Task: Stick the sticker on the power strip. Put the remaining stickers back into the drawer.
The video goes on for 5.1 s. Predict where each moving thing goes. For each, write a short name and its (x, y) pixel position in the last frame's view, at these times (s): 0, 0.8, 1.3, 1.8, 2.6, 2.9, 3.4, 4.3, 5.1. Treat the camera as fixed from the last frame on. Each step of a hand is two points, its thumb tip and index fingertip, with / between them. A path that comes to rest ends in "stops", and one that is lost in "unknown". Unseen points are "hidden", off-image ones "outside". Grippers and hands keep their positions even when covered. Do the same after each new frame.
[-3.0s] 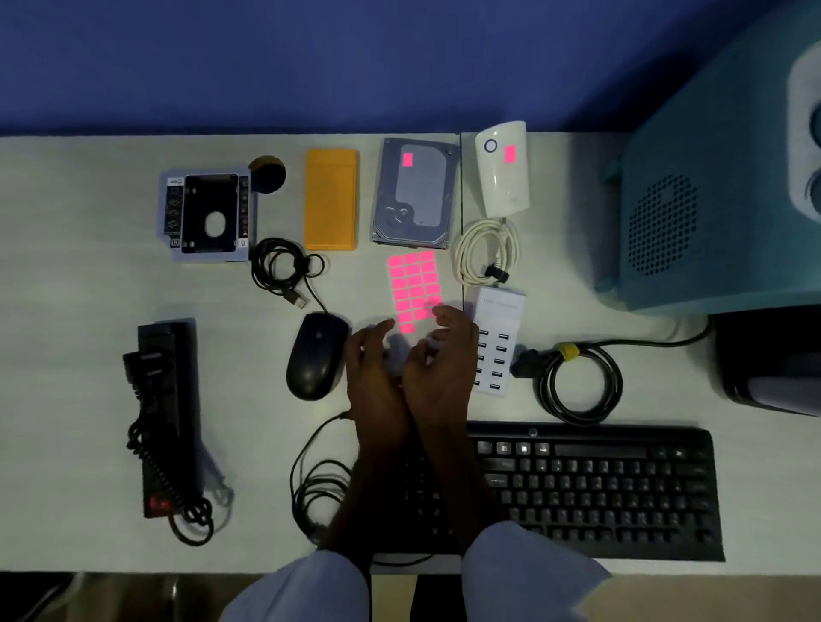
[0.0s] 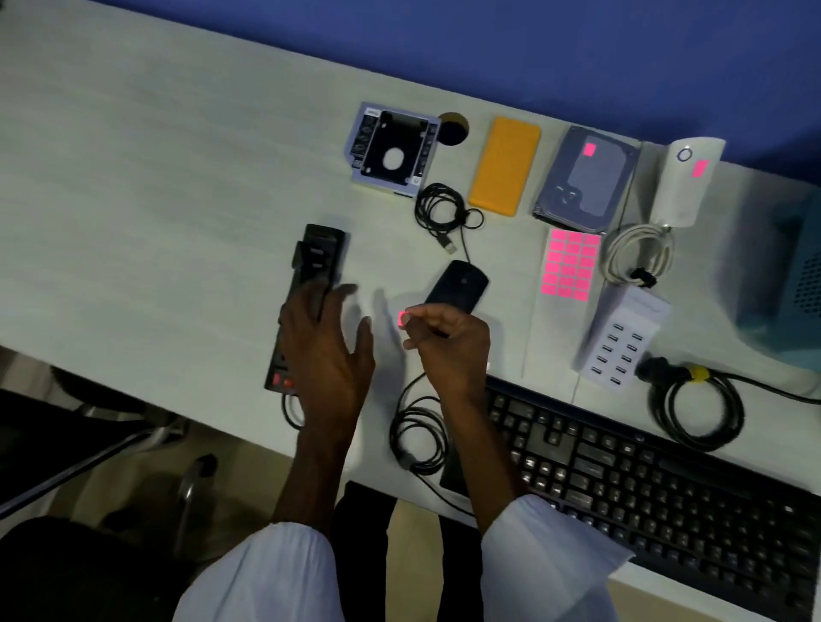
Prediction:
black power strip with coiled cord: (305, 308) (328, 310) (340, 321) (329, 303) (308, 295) (290, 298) stops
small pink sticker: (403, 318) (325, 292) (320, 300) hidden hidden hidden hidden hidden hidden
sheet of pink stickers: (563, 299) (563, 299) (563, 299) (563, 299) (563, 299) (563, 299) (561, 295) (751, 324) outside
left hand: (368, 313)/(346, 285) (294, 301)/(323, 286) (300, 317)/(326, 300) (315, 301)/(305, 270) (355, 306)/(319, 252) (493, 308)/(493, 271) (555, 281)/(546, 227) (760, 334)/(743, 331) outside
right hand: (408, 319)/(407, 317) (325, 291)/(327, 287) (316, 296)/(342, 272) (347, 319)/(364, 292) (411, 328)/(422, 310) (511, 326)/(523, 314) (550, 353)/(565, 324) (767, 355)/(759, 358) outside

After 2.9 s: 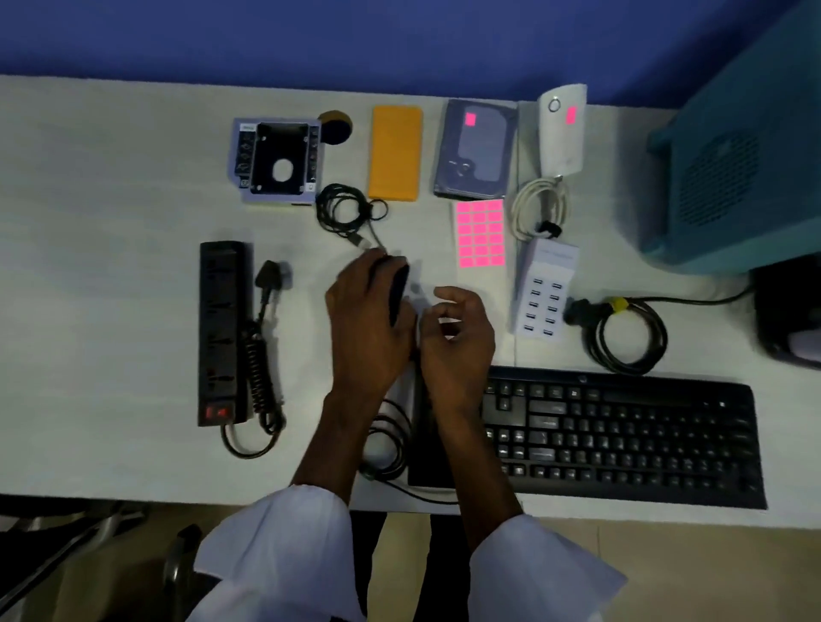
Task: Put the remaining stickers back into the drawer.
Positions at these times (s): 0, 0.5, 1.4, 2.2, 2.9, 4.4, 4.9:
sheet of pink stickers: (484, 269) (480, 265) (635, 248) outside outside outside outside
lower grey plastic drawer: (806, 344) (806, 344) (806, 344) (806, 344) outside outside outside
left hand: (412, 294)/(404, 258) (470, 253)/(448, 203) (645, 254)/(632, 256) outside outside outside outside
right hand: (435, 308)/(443, 293) (479, 324)/(487, 292) (657, 273)/(653, 276) outside outside outside outside

